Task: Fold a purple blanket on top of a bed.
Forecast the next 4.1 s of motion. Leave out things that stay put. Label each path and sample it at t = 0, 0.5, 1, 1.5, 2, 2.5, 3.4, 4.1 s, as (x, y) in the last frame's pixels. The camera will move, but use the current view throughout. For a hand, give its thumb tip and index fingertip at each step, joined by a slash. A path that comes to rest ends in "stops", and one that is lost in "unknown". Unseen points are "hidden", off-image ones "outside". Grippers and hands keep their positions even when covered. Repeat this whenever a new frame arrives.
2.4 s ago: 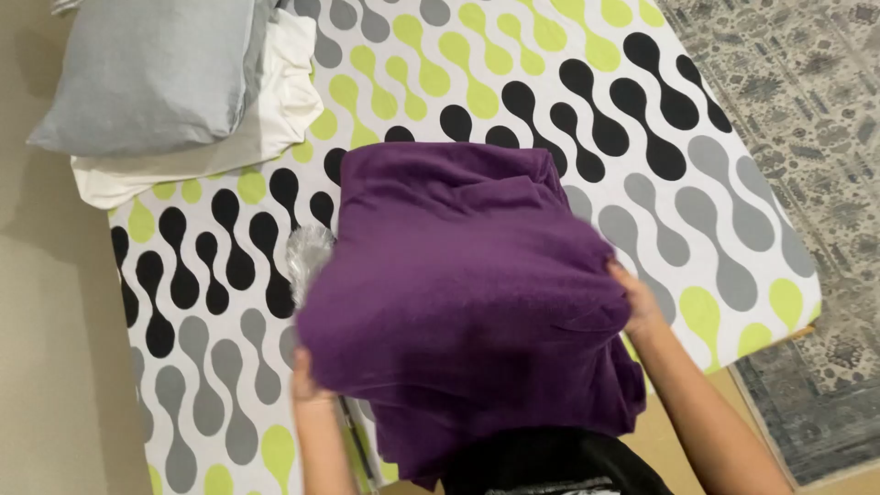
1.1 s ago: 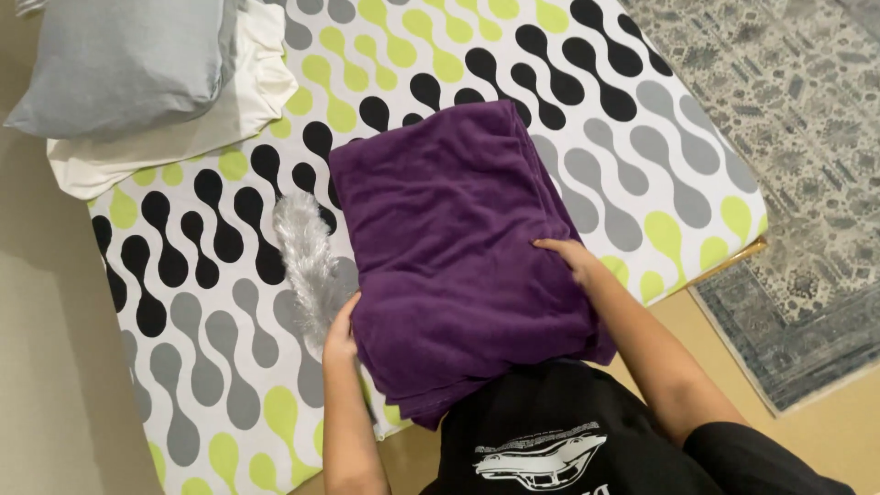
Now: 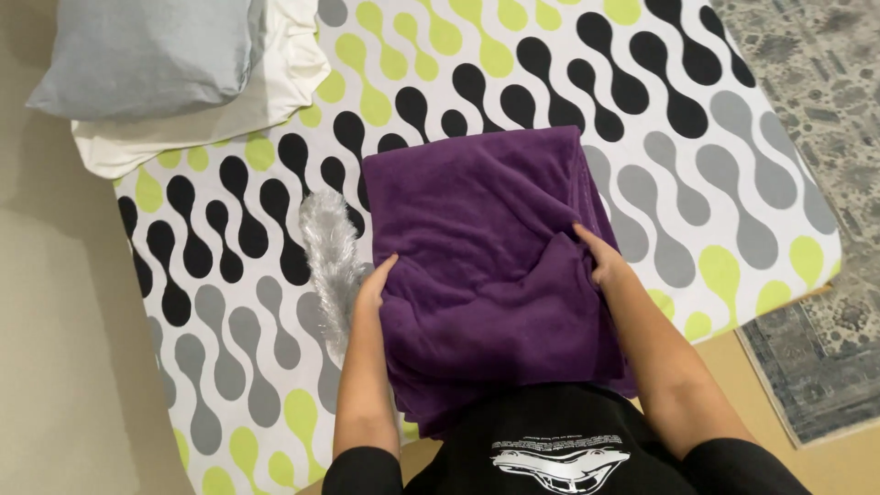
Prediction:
purple fleece blanket: (488, 268) (474, 219) (496, 245) (503, 263) (437, 156) outside (441, 142) (458, 185)
left hand: (398, 256)/(395, 270) (229, 205)/(259, 172) (417, 302)/(418, 298) (416, 328)/(416, 322) (243, 125)/(244, 89) outside (368, 265)/(364, 268) (384, 369)/(388, 372)
right hand: (565, 225)/(553, 246) (692, 102)/(633, 96) (569, 252)/(571, 231) (604, 289)/(602, 297) (616, 25)/(580, 14) unknown

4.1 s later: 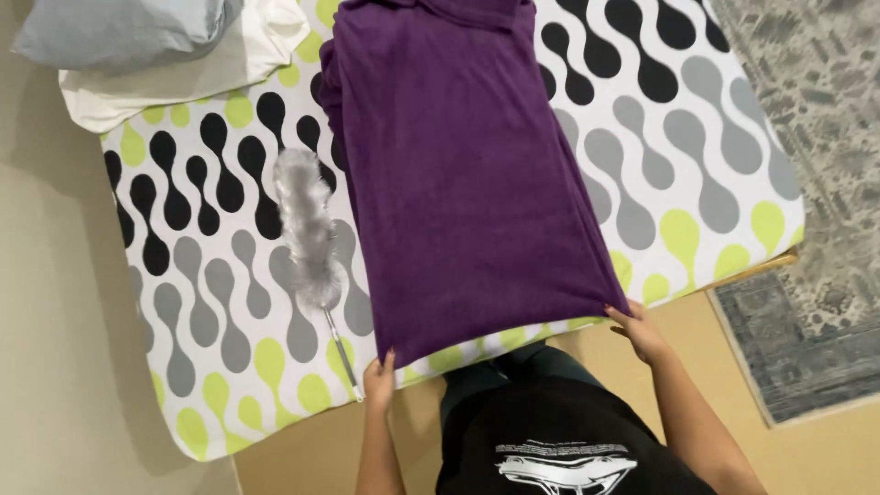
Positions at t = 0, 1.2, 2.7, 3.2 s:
purple fleece blanket: (467, 172) (463, 188) (440, 192) (440, 192)
left hand: (389, 357)/(393, 360) (392, 373)/(370, 363) (422, 294)/(400, 275) (422, 301)/(396, 287)
right hand: (606, 311)/(604, 301) (603, 335)/(617, 319) (512, 168)/(535, 149) (468, 222)/(461, 200)

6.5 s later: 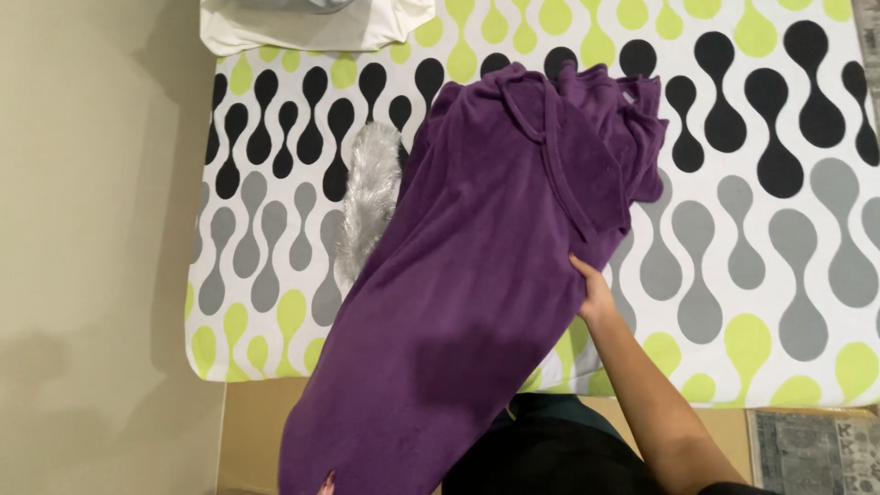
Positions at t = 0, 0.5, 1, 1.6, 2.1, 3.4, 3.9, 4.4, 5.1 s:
purple fleece blanket: (481, 268) (485, 303) (488, 317) (513, 116) (584, 247) (558, 263) (554, 266) (567, 272) (591, 282)
right hand: (572, 256)/(562, 258) (583, 356)/(568, 351) (588, 327)/(569, 323) outside (644, 349)/(614, 331) (519, 376)/(515, 388) (648, 402)/(649, 400) (704, 408)/(724, 406) (706, 420)/(701, 423)

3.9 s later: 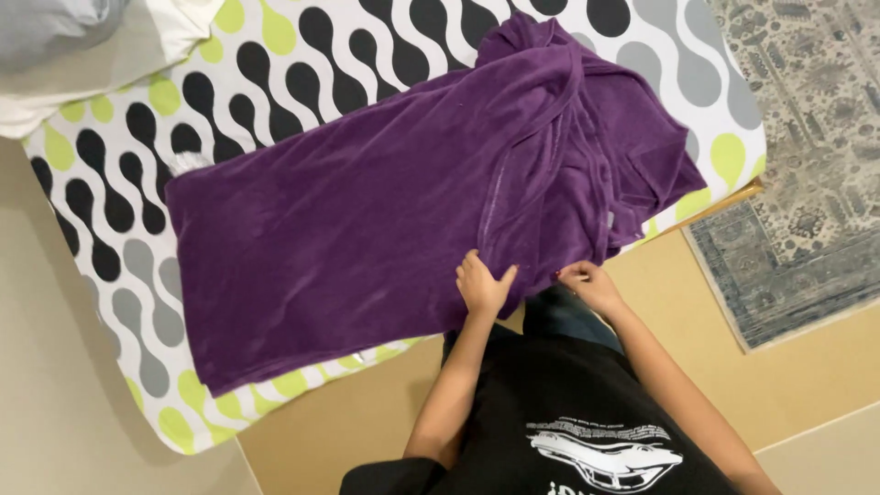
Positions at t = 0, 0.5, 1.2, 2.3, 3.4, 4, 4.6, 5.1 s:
purple fleece blanket: (433, 206) (442, 206) (465, 205) (456, 200) (464, 215) (476, 203) stops
left hand: (514, 264)/(474, 247) (489, 297)/(475, 283) (448, 242)/(443, 236) (442, 262)/(440, 258) (648, 338)/(647, 324) (626, 288)/(611, 245) (646, 283)/(644, 262) (633, 276)/(633, 245)
right hand: (561, 277)/(562, 275) (602, 258)/(617, 248) (609, 266)/(608, 269) (643, 243)/(648, 240) (646, 293)/(632, 282) (642, 309)/(639, 282) (661, 289)/(656, 267) (641, 282)/(646, 258)

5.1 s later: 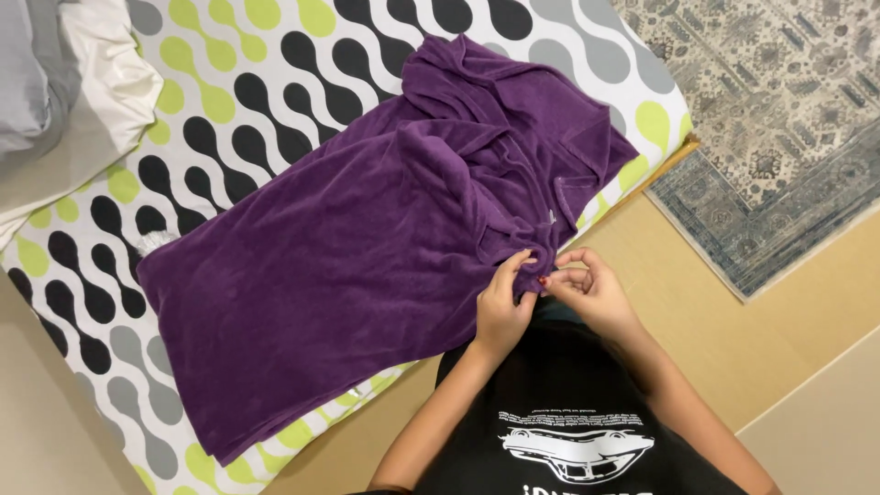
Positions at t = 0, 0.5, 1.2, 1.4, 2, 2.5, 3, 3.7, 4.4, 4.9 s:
purple fleece blanket: (385, 241) (378, 241) (389, 245) (387, 245) (372, 268) (368, 260) (378, 264) (386, 263) (385, 266) (362, 263)
left hand: (535, 281)/(525, 253) (522, 347)/(542, 320) (364, 457)/(356, 441) (299, 463)/(274, 452) (271, 457)/(235, 446) (281, 454)/(244, 446) (363, 424)/(351, 418) (504, 378)/(498, 359) (588, 350)/(575, 325) (306, 422)/(304, 426)
right hand: (552, 285)/(555, 260) (520, 233)/(507, 221) (455, 205)/(448, 189) (469, 151)/(466, 144) (471, 116)/(464, 101) (493, 123)/(478, 111) (479, 177)/(476, 176) (515, 89)/(501, 77) (413, 47)/(398, 39) (514, 92)/(509, 90)

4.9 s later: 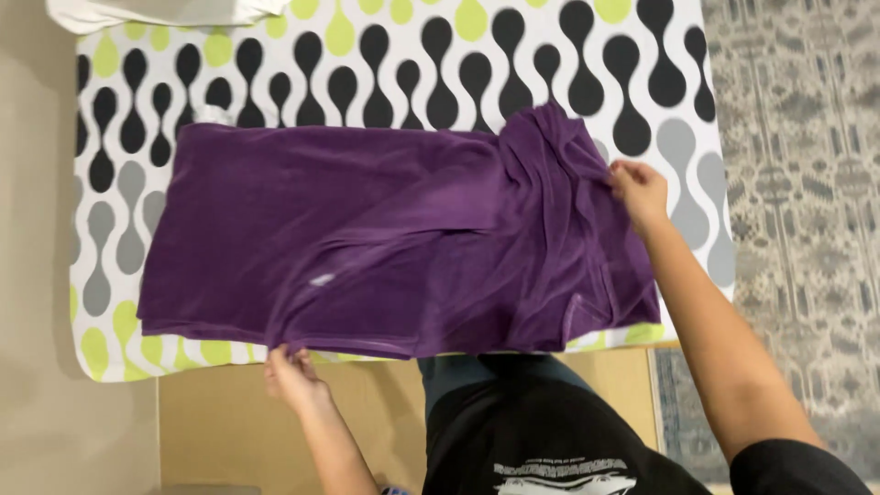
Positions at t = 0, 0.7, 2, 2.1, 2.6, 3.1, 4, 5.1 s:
purple fleece blanket: (406, 241) (421, 244) (420, 238) (418, 237) (440, 234) (416, 238) (473, 222) (485, 205)
left hand: (282, 346)/(279, 348) (380, 320)/(371, 316) (375, 318)/(368, 318) (375, 321)/(368, 320) (463, 318)/(462, 307) (570, 269)/(564, 265) (489, 116)/(491, 105) (559, 133)/(560, 116)
right hand: (617, 169)/(614, 166) (590, 312)/(626, 305) (658, 315)/(663, 310) (654, 312)/(661, 309) (658, 326)/(663, 320) (648, 333)/(653, 329) (649, 367)/(640, 365) (635, 301)/(633, 295)

